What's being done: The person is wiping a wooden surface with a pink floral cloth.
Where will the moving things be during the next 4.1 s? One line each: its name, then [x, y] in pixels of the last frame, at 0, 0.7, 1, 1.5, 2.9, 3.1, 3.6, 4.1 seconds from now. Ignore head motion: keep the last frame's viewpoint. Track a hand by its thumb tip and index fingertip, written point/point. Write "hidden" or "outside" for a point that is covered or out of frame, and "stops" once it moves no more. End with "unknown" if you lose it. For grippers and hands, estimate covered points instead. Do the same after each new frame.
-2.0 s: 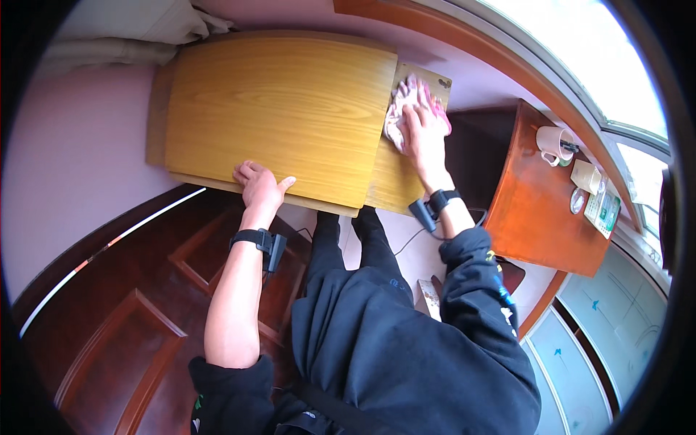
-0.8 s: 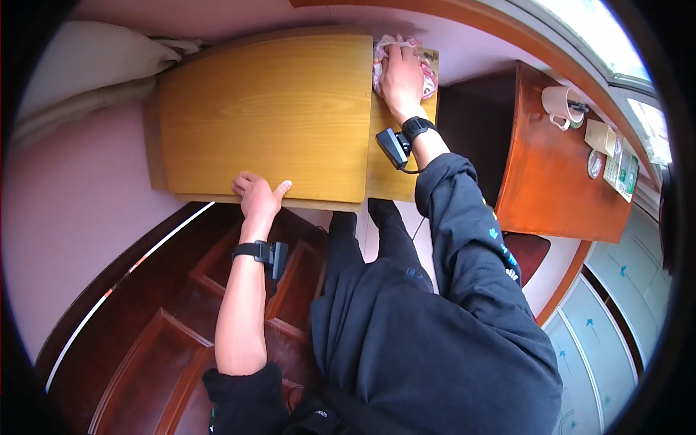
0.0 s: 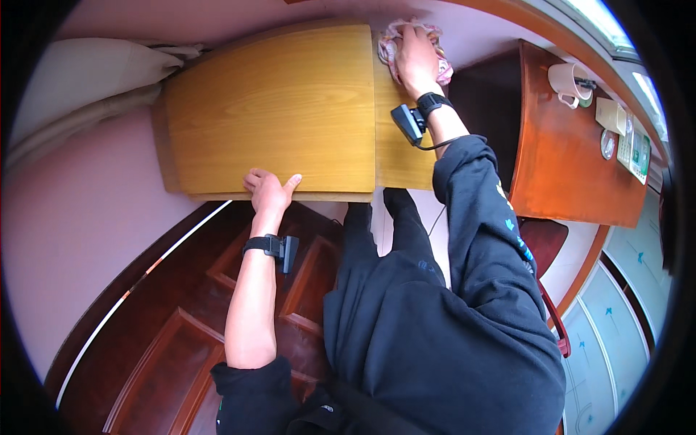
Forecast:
pink floral cloth: [413, 51] [410, 116] [399, 117] [393, 118] [436, 137] [433, 155] [460, 183] [428, 116]
right hand: [398, 38]/[402, 31] [410, 115]/[411, 108] [391, 128]/[391, 120] [387, 109]/[387, 103] [444, 129]/[446, 119] [438, 159]/[442, 152] [462, 186]/[466, 183] [431, 103]/[433, 98]

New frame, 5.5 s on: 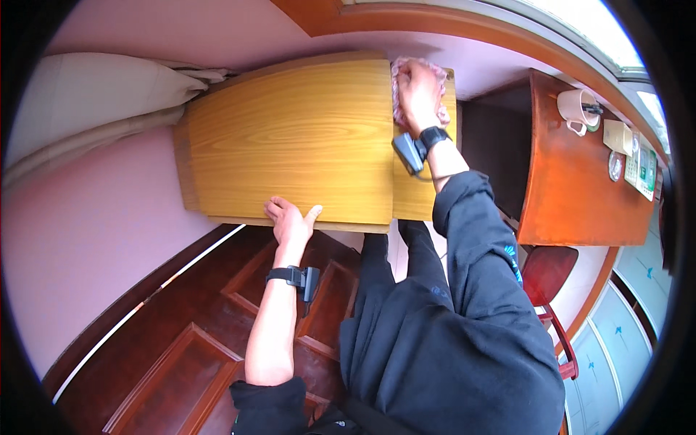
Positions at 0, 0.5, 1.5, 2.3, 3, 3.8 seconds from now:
pink floral cloth: [416, 88] [417, 148] [424, 126] [416, 130] [416, 172] [439, 201]
right hand: [403, 76]/[403, 73] [405, 156]/[410, 155] [415, 116]/[418, 112] [407, 123]/[404, 116] [407, 170]/[406, 166] [438, 212]/[438, 203]

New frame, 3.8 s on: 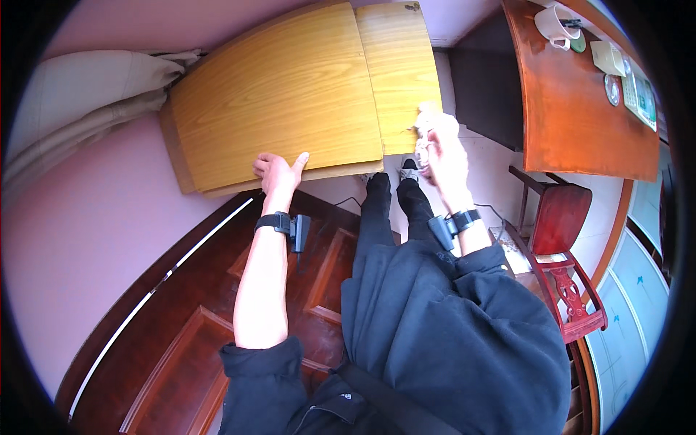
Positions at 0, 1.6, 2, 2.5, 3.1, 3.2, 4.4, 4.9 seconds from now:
pink floral cloth: [432, 133] [432, 109] [417, 140] [421, 113] [354, 169] [339, 170] [327, 161] [388, 171]
left hand: [304, 158]/[258, 155] [313, 153]/[262, 152] [309, 151]/[258, 153] [318, 148]/[265, 148] [287, 171]/[273, 162] [271, 164]/[256, 157] unknown
right hand: [433, 145]/[431, 135] [430, 101]/[431, 97] [415, 133]/[414, 126] [417, 107]/[416, 101] [360, 172]/[354, 169] [339, 177]/[329, 174] [334, 182]/[328, 173] [385, 164]/[390, 154]

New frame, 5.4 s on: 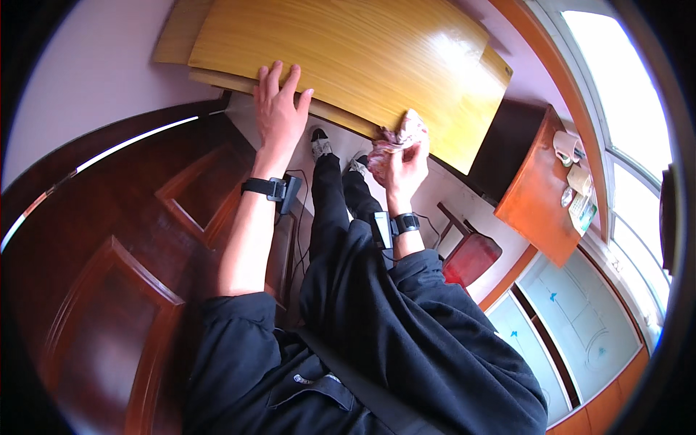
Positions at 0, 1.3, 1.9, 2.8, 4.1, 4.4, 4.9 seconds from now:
pink floral cloth: [397, 144] [443, 181] [282, 69] [238, 65] [361, 111] [248, 75] [253, 74]
left hand: [310, 91]/[296, 66] [307, 93]/[295, 68] [249, 159]/[243, 149] [265, 172]/[262, 165] [304, 162]/[305, 156] [273, 169]/[274, 162] [281, 162]/[284, 156]
right hand: [398, 145]/[406, 148] [452, 176]/[456, 173] [289, 38]/[278, 40] [248, 69]/[243, 66] [361, 125]/[352, 118] [247, 83]/[229, 79] [251, 78]/[253, 75]

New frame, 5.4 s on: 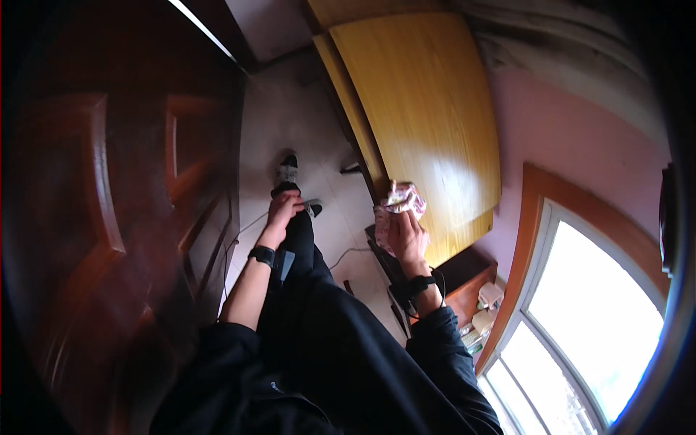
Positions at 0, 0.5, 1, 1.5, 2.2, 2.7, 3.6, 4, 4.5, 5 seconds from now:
pink floral cloth: [399, 213] [344, 59] [342, 65] [396, 218] [448, 255] [543, 121] [448, 120] [436, 124] [434, 65] [325, 13]
left hand: [294, 196]/[299, 193] [265, 178]/[268, 175] [267, 172]/[270, 169] [294, 204]/[297, 199] [347, 151]/[348, 143] [357, 86]/[363, 66] [358, 98]/[369, 67] [349, 102]/[362, 66] [359, 108]/[369, 69] [364, 121]/[362, 89]
right hand: [395, 218]/[397, 219] [334, 66]/[332, 48] [340, 80]/[341, 70] [391, 238]/[394, 234] [464, 251]/[467, 246] [565, 132]/[564, 127] [464, 158]/[465, 147] [426, 131]/[440, 118] [436, 65]/[446, 64] [330, 8]/outside

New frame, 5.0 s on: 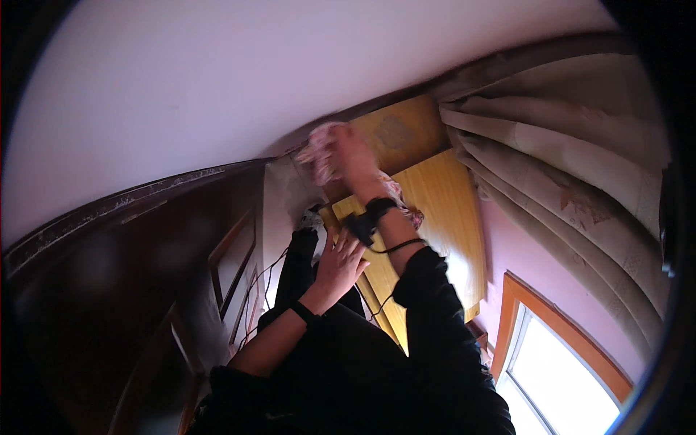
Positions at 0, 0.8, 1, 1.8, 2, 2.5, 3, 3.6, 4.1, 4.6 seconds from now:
pink floral cloth: [332, 156] [344, 162] [428, 122] [417, 116] [319, 147] [396, 126] [446, 148] [357, 155] [351, 163] [441, 137]
left hand: [367, 264]/[365, 238] [369, 266]/[368, 237] [372, 266]/[375, 230] [365, 263]/[366, 228] [366, 263]/[360, 235] [365, 262]/[366, 229] [379, 271]/[386, 235] [364, 266]/[366, 231] [367, 265]/[368, 236] [369, 267]/[373, 230]
right hand: [336, 148]/[334, 132] [343, 157]/[342, 141] [423, 118]/[427, 107] [399, 126]/[411, 112] [311, 148]/[316, 130] [382, 119]/[398, 107] [456, 136]/[450, 133] [366, 143]/[364, 134] [347, 164]/[343, 159] [429, 128]/[422, 126]

